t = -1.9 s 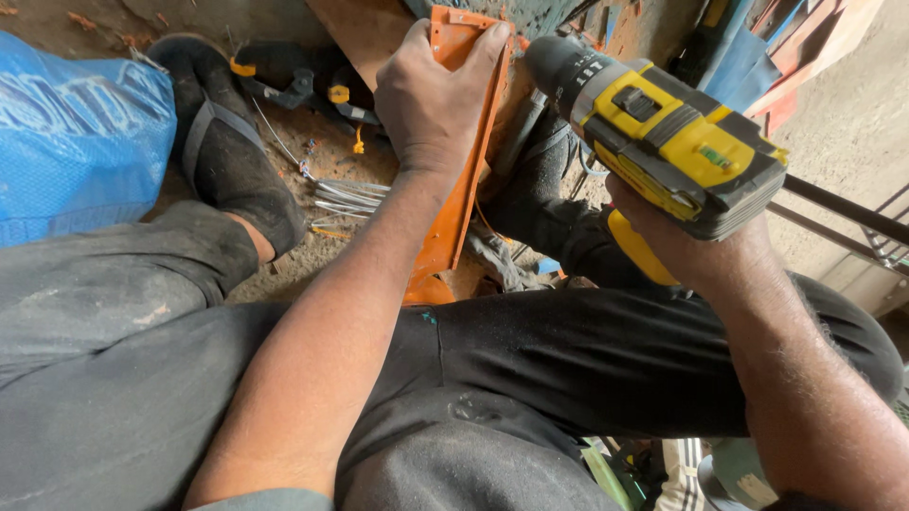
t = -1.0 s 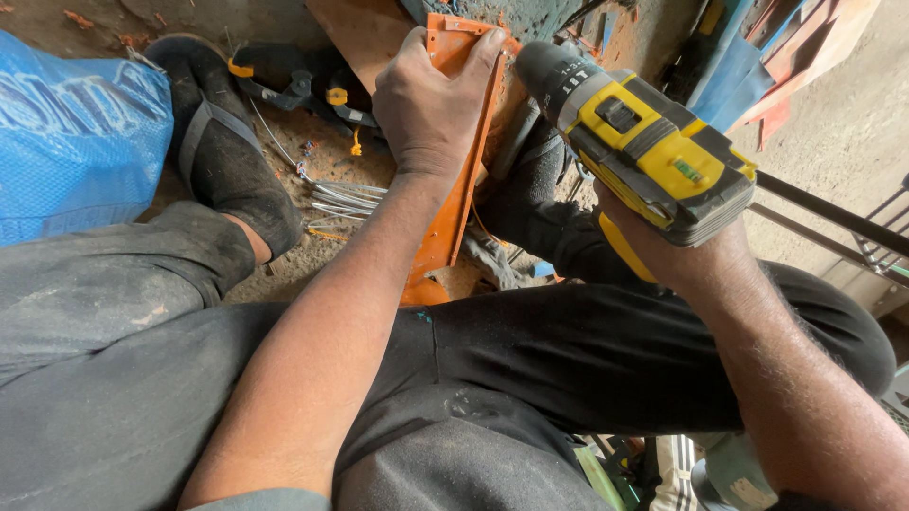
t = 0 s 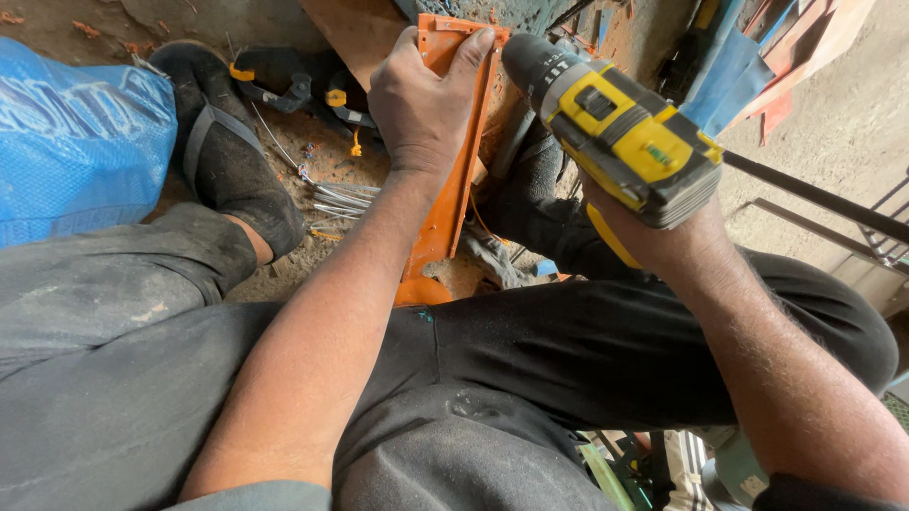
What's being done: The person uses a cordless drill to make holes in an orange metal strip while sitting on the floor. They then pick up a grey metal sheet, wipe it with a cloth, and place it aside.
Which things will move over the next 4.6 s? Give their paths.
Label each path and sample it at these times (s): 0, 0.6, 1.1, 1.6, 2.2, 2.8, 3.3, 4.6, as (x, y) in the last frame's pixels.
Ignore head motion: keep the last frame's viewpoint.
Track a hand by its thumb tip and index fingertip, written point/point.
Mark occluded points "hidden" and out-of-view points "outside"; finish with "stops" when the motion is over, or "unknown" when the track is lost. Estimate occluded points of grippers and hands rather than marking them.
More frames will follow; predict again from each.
yellow and black cordless drill: (619, 131) (740, 147) (794, 165) (780, 167) (742, 154) (690, 148) (637, 149) (622, 126)
orange metal strip with raised edges: (449, 159) (457, 158) (459, 148) (464, 145) (465, 136) (438, 79) (438, 70) (442, 71)
left hand: (490, 33)/(456, 49) (464, 23)/(452, 17) (459, 26)/(454, 32) (471, 57)/(452, 46) (507, 95)/(463, 53) (466, 44)/(410, 6) (465, 36)/outside (476, 34)/outside
right hand: (588, 170)/(587, 152) (653, 202)/(665, 179) (700, 219)/(727, 168) (685, 210)/(703, 172) (671, 199)/(692, 158) (623, 197)/(634, 172) (591, 200)/(602, 184) (573, 180)/(584, 166)

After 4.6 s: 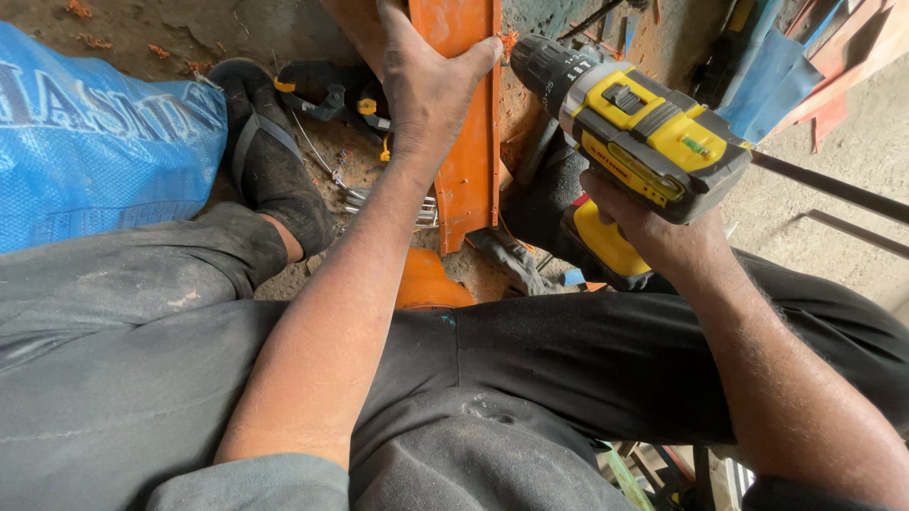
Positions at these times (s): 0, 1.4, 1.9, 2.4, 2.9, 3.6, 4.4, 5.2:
left hand: (494, 43)/outside (495, 40)/outside (495, 43)/(430, 3) (497, 47)/(433, 6) (498, 45)/outside (497, 44)/outside (504, 43)/outside (510, 42)/outside
right hand: (586, 184)/(598, 170) (591, 177)/(599, 164) (590, 178)/(599, 166) (589, 179)/(599, 167) (591, 179)/(600, 170) (586, 183)/(598, 164) (600, 168)/(611, 148) (598, 165)/(601, 134)

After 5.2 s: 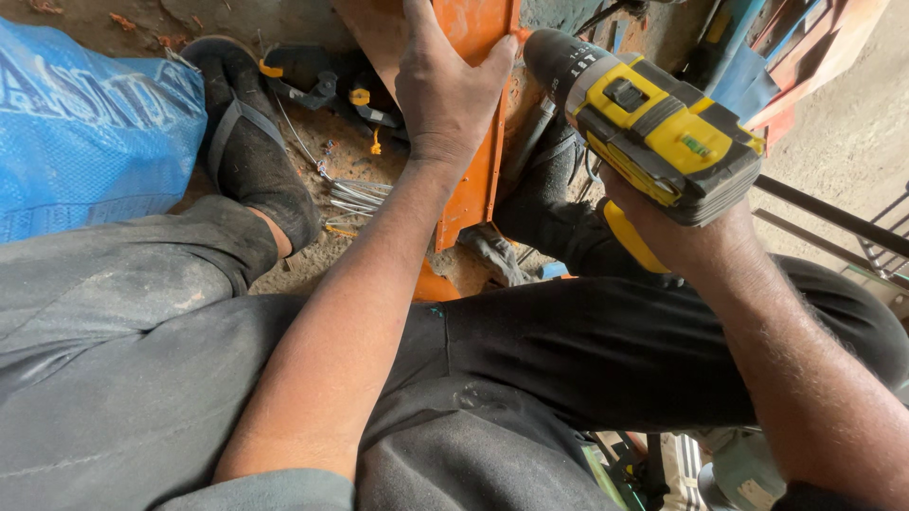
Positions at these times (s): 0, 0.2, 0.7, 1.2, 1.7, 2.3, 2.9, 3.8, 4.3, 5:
yellow and black cordless drill: (649, 128) (643, 128) (632, 129) (650, 95) (664, 120) (735, 138) (689, 130) (660, 125) (653, 127) (638, 133)
orange metal strip with raised edges: (472, 74) (472, 73) (474, 75) (479, 44) (471, 61) (431, 24) (435, 19) (453, 34) stops
left hand: (513, 40)/outside (514, 42)/outside (512, 45)/outside (496, 52)/(439, 17) (492, 39)/(448, 37) (459, 12)/outside (469, 13)/outside (491, 30)/outside (495, 31)/outside (495, 36)/outside
right hand: (606, 171)/(609, 139) (607, 176)/(614, 145) (598, 171)/(606, 142) (604, 149)/(610, 134) (613, 161)/(623, 136) (652, 184)/(660, 164) (620, 183)/(628, 160) (602, 178)/(610, 164) (600, 179)/(605, 170) (594, 179)/(605, 163)

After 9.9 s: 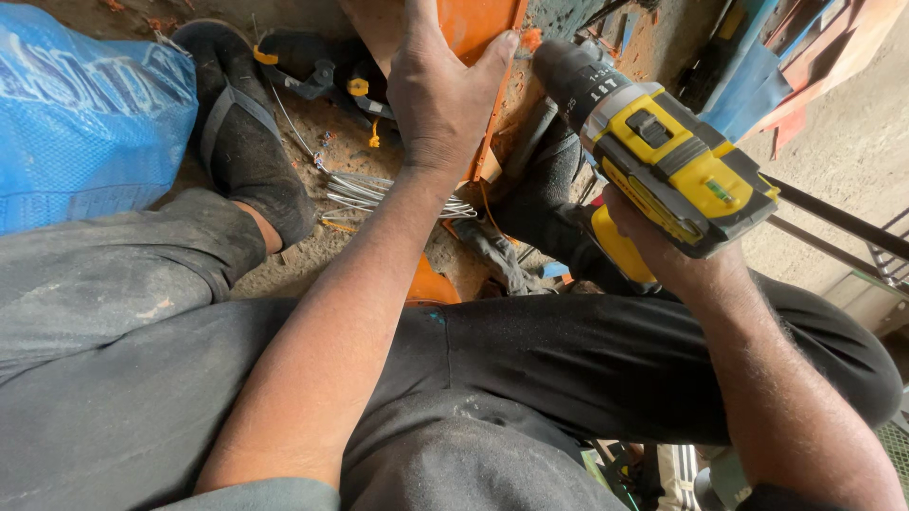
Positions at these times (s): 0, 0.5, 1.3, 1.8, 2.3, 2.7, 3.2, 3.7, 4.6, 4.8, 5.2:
yellow and black cordless drill: (659, 153) (652, 152) (653, 149) (652, 144) (636, 141) (636, 128) (801, 166) (795, 187) (725, 168) (750, 165) (837, 178)
orange metal strip with raised edges: (474, 34) (473, 37) (477, 35) (476, 31) (479, 31) (487, 21) (497, 53) (504, 62) (505, 68) (506, 64) (468, 65)
left hand: (512, 40)/outside (508, 40)/outside (511, 37)/outside (509, 36)/outside (510, 40)/outside (508, 44)/outside (462, 1)/(479, 11) (463, 16)/(485, 32) (469, 26)/(496, 40) (472, 26)/(482, 53) (443, 2)/(451, 7)
right hand: (611, 195)/(618, 179) (604, 194)/(614, 168) (604, 190)/(613, 166) (607, 184)/(616, 159) (597, 181)/(605, 154) (592, 174)/(600, 159) (710, 216)/(727, 191) (692, 234)/(709, 212) (650, 219)/(660, 196) (661, 214)/(673, 189) (711, 208)/(732, 176)

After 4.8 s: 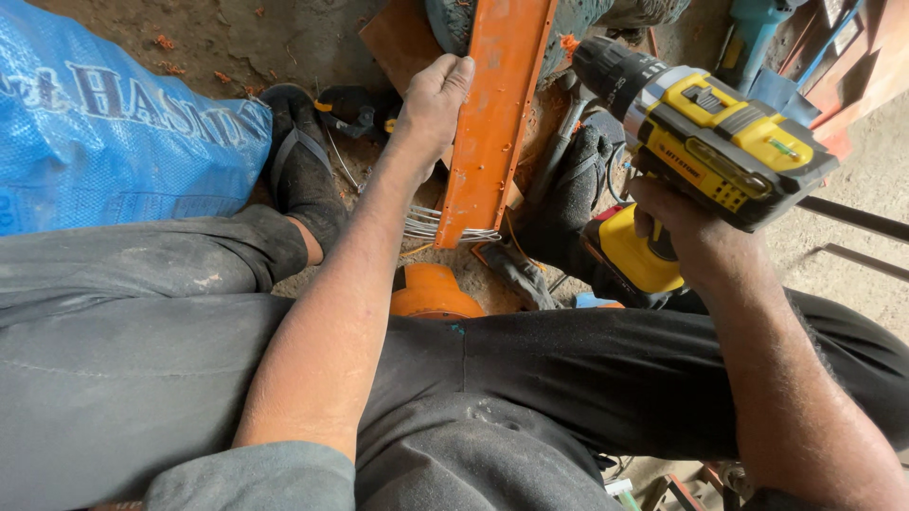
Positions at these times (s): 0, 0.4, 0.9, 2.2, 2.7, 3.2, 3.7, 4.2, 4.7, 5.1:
yellow and black cordless drill: (703, 136) (769, 132) (787, 140) (687, 155) (675, 147) (654, 132) (642, 122) (636, 122) (636, 121) (630, 127)
orange metal strip with raised edges: (498, 88) (466, 89) (481, 52) (476, 27) (480, 41) (478, 42) (479, 49) (478, 50) (465, 34) (462, 38)
left hand: (467, 59)/(479, 82) (442, 42)/(450, 47) (502, 2)/outside (482, 108)/(466, 72) (495, 111)/(455, 79) (491, 111)/(456, 82) (494, 112)/(460, 81) (502, 82)/(427, 46) (504, 53)/(431, 36) (500, 53)/(448, 52)
right hand: (635, 188)/(643, 166) (673, 173)/(686, 144) (700, 180)/(720, 146) (625, 204)/(633, 181) (618, 194)/(625, 174) (604, 182)/(609, 169) (596, 173)/(602, 156) (593, 173)/(602, 166) stops

